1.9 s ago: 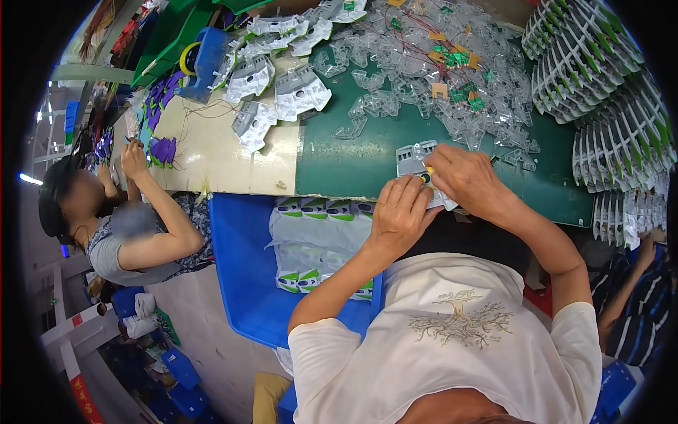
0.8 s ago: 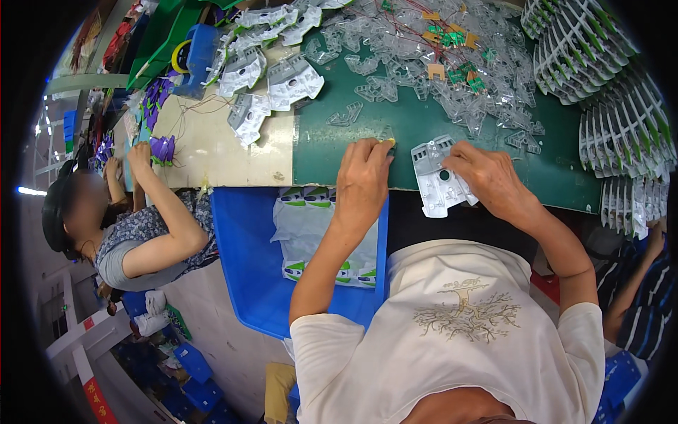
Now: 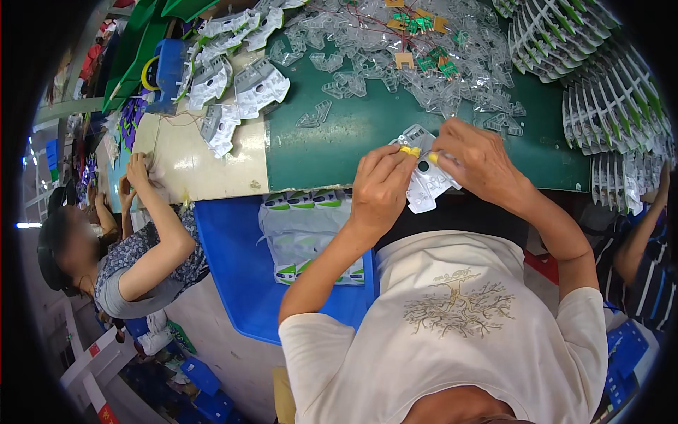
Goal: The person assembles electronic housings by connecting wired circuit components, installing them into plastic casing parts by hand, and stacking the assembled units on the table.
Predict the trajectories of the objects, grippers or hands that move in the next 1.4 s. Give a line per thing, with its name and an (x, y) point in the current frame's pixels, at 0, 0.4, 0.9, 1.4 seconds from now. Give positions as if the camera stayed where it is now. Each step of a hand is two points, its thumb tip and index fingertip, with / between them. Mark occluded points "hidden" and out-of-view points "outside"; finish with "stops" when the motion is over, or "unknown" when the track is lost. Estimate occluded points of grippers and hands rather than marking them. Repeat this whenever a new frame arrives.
white plastic casing: (424, 170) (426, 169) (427, 169) (470, 179)
green circuit board with red wires: hidden hidden (419, 179) (468, 191)
clear plastic insert: (414, 142) (416, 137) (415, 135) (458, 153)
left hand: (412, 172)/(415, 157) (411, 167)/(429, 130) (408, 164)/(419, 123) (406, 169)/(417, 131)
right hand: (443, 161)/(441, 149) (451, 168)/(449, 154) (445, 190)/(437, 181) (507, 194)/(513, 182)

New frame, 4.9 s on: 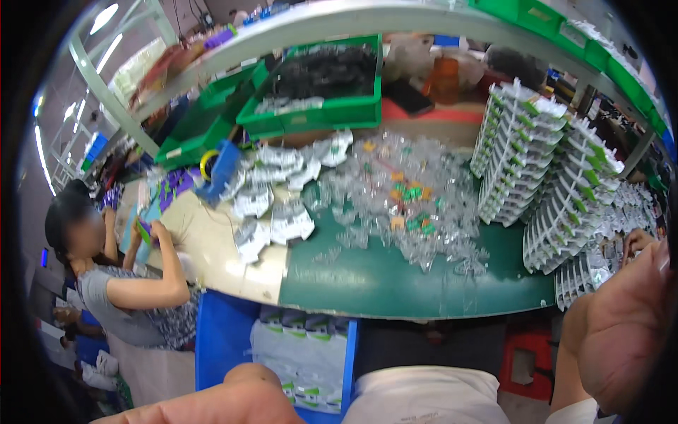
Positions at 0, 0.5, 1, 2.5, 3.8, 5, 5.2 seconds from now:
white plastic casing: (290, 222) (290, 222) (290, 222) (290, 222) (305, 228) (394, 295) (397, 297)
clear plastic insert: (327, 255) (327, 255) (327, 255) (327, 255) (327, 255) (330, 231) (336, 237)
left hand: outside outside (351, 296)/(337, 279) (422, 279)/(416, 267) (309, 252)/(308, 241) (340, 279)/(348, 270) (349, 285)/(348, 277)
right hand: (614, 318)/(623, 310) (569, 247)/(580, 222) (394, 139)/(393, 136) (438, 279)/(435, 267) (434, 277)/(434, 276) (421, 302)/(404, 292) (422, 304)/(407, 293)

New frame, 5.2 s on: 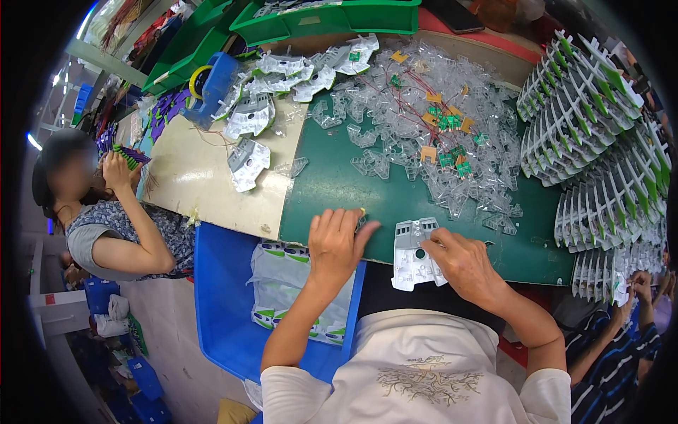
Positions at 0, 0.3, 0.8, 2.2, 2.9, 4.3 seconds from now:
white plastic casing: (418, 253) (421, 255) (423, 258) (425, 259) (484, 266) (627, 290)
green circuit board with red wires: hidden hidden hidden hidden (466, 274) (623, 286)
clear plastic insert: (361, 224) (383, 220) (417, 231) (418, 230) (480, 241) hidden
left hand: (362, 226)/(362, 216) (375, 244)/(377, 233) (406, 256)/(411, 244) (411, 255)/(428, 225) (403, 239)/(411, 220) (449, 251)/(452, 244)
right hand: (443, 260)/(429, 245) (441, 257)/(429, 246) (434, 251)/(434, 246) (440, 280)/(436, 271) (503, 280)/(510, 269) (496, 206)/(497, 197)

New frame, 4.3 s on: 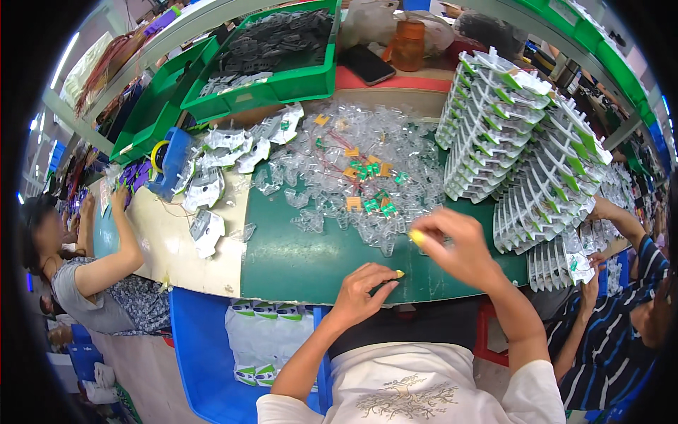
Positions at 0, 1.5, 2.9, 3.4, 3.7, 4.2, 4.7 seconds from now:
white plastic casing: (207, 231) (207, 231) (265, 256) (337, 278) (339, 285) (346, 290) (348, 292)
clear plastic insert: (245, 233) (245, 233) (245, 233) (245, 233) (245, 233) (335, 271) (344, 268)
left hand: (394, 284)/(395, 277) (399, 267)/(400, 256) (276, 284)/(271, 275) (352, 309)/(347, 296) (287, 258)/(283, 249) (327, 291)/(324, 281) (340, 291)/(342, 279)
right hand: (423, 234)/(423, 226) (431, 277)/(427, 266) (398, 262)/(398, 258) (355, 281)/(357, 277) (362, 282)/(350, 276) (370, 285)/(360, 279) (367, 284)/(362, 278)

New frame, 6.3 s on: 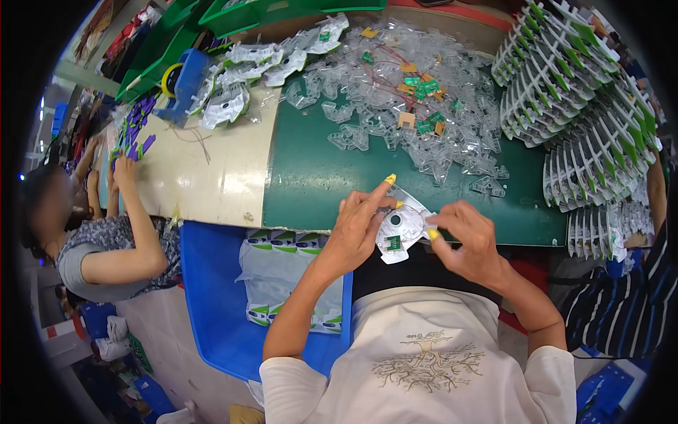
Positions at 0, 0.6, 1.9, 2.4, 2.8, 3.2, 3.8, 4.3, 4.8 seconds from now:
white plastic casing: (399, 224) (588, 243) hidden hidden hidden hidden hidden hidden hidden
white plastic casing: (225, 105) (225, 105) (225, 105) (225, 105) (225, 105) (225, 105) (225, 105) (225, 105) (300, 150)
green circuit board with red wires: (393, 243) (576, 258) hidden hidden hidden hidden hidden hidden hidden
green circuit board with red wires: hidden hidden hidden (481, 175) (509, 246) (505, 246) hidden hidden hidden
clear plastic insert: (396, 198) (594, 218) hidden hidden hidden hidden hidden hidden hidden
left hand: (378, 219)/(388, 181) (426, 219)/(434, 205) (436, 220)/(440, 211) (426, 210)/(429, 200) (419, 185)/(424, 171) (435, 204)/(434, 194) (434, 207)/(426, 189) (311, 152)/(306, 128) (301, 181)/(301, 171)
right hand: (434, 236)/(428, 226) (604, 270)/(611, 264) (409, 89)/(415, 89) (484, 93)/(472, 134) (519, 160)/(509, 212) (491, 198)/(488, 208) (448, 211)/(445, 201) (430, 187)/(428, 180) (443, 203)/(442, 199)

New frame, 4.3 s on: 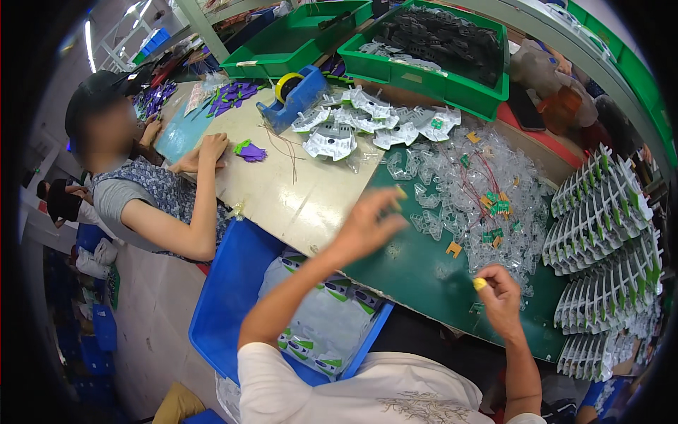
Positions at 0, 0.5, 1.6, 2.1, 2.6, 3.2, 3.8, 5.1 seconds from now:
white plastic casing: (329, 143) (390, 216) (433, 302) (436, 305) (435, 305) (438, 306) stops
clear plastic insert: hidden hidden (431, 230) (436, 281) stops
left hand: (393, 219)/(397, 198) (375, 239)/(379, 232) (424, 244)/(425, 230) (415, 302)/(429, 292) (423, 300)/(428, 291) (425, 297)/(430, 287) (423, 297)/(439, 286) (426, 299)/(446, 270)
right hand: (473, 286)/(474, 279) (478, 301)/(478, 298) (450, 311)/(440, 296) (446, 306)/(443, 299) (448, 303)/(450, 296) (444, 311)/(450, 297) (440, 315)/(449, 299) (460, 322)/(465, 312)

